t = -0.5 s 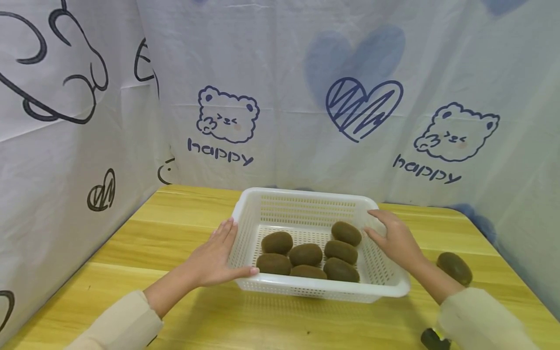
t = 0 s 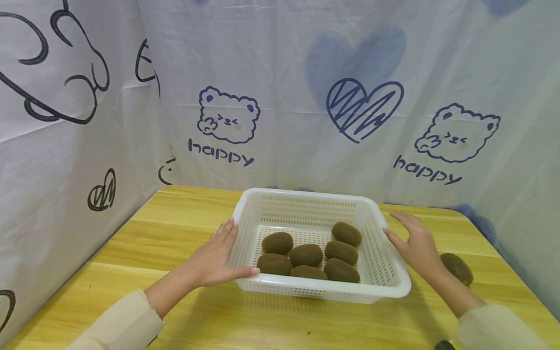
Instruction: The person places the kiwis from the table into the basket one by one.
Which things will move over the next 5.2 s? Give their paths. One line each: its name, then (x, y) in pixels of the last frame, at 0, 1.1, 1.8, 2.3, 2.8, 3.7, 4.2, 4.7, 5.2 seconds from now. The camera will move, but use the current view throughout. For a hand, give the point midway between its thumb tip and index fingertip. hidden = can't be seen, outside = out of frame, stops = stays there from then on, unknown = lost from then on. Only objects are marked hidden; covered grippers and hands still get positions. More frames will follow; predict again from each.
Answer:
brown kiwi: (456, 268) (456, 268) (456, 268) (456, 268) (455, 269) (456, 269) (456, 268) (454, 265) (450, 257)
right hand: (380, 219) (422, 238) (439, 247) (445, 253) (446, 258) (448, 259) (447, 258) (444, 254) (440, 247)

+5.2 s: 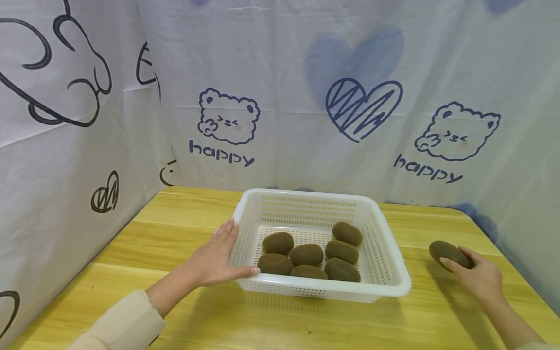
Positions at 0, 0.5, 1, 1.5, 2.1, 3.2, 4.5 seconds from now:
brown kiwi: (450, 256) (441, 246) (432, 238) (413, 232) (390, 227) (321, 224) hidden
right hand: (441, 246) (434, 237) (423, 231) (406, 226) (383, 220) (318, 217) unknown

